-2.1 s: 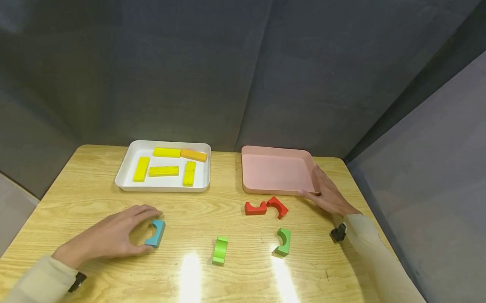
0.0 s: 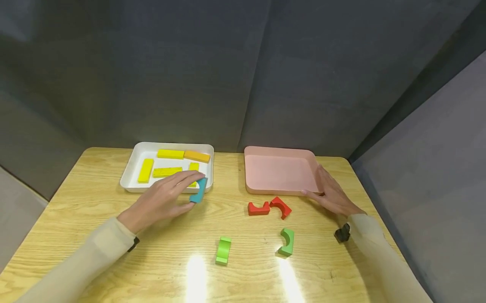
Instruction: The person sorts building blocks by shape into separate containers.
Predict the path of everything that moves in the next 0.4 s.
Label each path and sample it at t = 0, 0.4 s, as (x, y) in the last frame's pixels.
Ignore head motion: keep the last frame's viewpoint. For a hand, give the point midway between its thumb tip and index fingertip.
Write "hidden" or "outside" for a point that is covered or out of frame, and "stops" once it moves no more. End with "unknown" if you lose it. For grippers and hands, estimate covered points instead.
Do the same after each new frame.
blue arch block: (200, 190) (224, 174)
left hand: (207, 190) (231, 172)

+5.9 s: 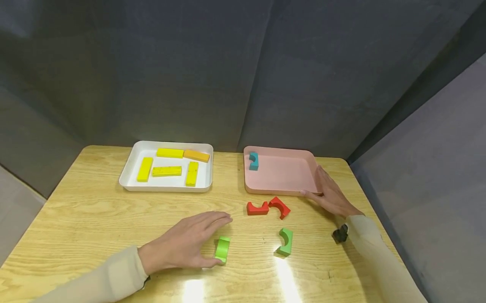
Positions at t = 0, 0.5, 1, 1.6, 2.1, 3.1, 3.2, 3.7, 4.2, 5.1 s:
lime green arch block: (222, 250) (222, 250) (222, 250) (222, 250) (222, 249) (240, 223) (242, 218) (254, 195) (266, 181) (273, 163)
left hand: (235, 238) (233, 243) (234, 244) (232, 247) (233, 245) (248, 220) (251, 216) (261, 195) (273, 180) (279, 162)

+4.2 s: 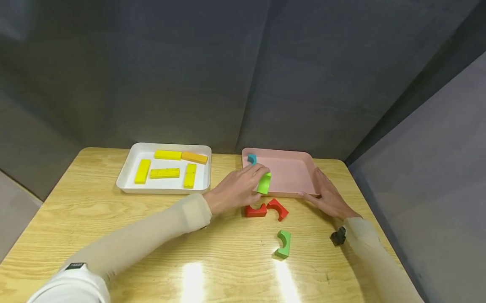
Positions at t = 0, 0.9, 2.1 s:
lime green arch block: (264, 183) (271, 164) (269, 160)
left hand: (271, 181) (277, 164) (276, 161)

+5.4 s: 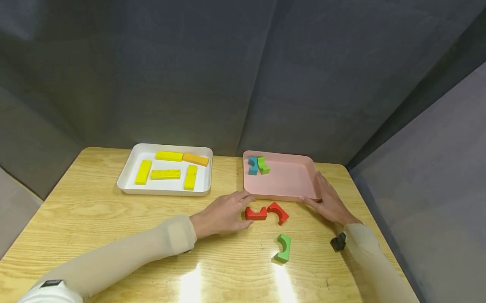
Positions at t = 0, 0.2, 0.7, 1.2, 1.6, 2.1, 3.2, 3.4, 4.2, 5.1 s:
red arch block: (256, 215) (256, 215) (256, 215) (259, 216) (258, 213) (259, 204) (274, 179) (278, 176) (287, 166) (282, 170)
left hand: (261, 209) (262, 211) (261, 213) (259, 212) (258, 211) (261, 204) (274, 180) (279, 177) (288, 165) (284, 166)

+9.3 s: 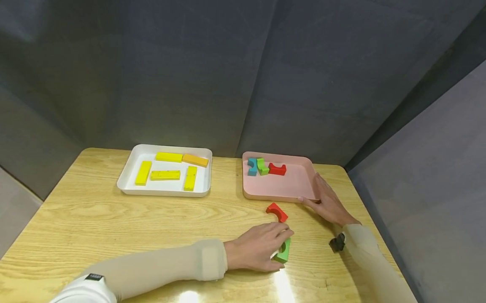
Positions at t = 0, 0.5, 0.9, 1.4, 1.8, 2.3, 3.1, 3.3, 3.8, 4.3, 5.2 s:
green arch block: (284, 250) (284, 251) (285, 252) (283, 252) (283, 250) (284, 236) (296, 195) (299, 187) (303, 178) (301, 178) (297, 182)
left hand: (295, 247) (294, 247) (294, 248) (293, 247) (291, 245) (292, 232) (303, 193) (308, 187) (310, 174) (308, 171) (304, 176)

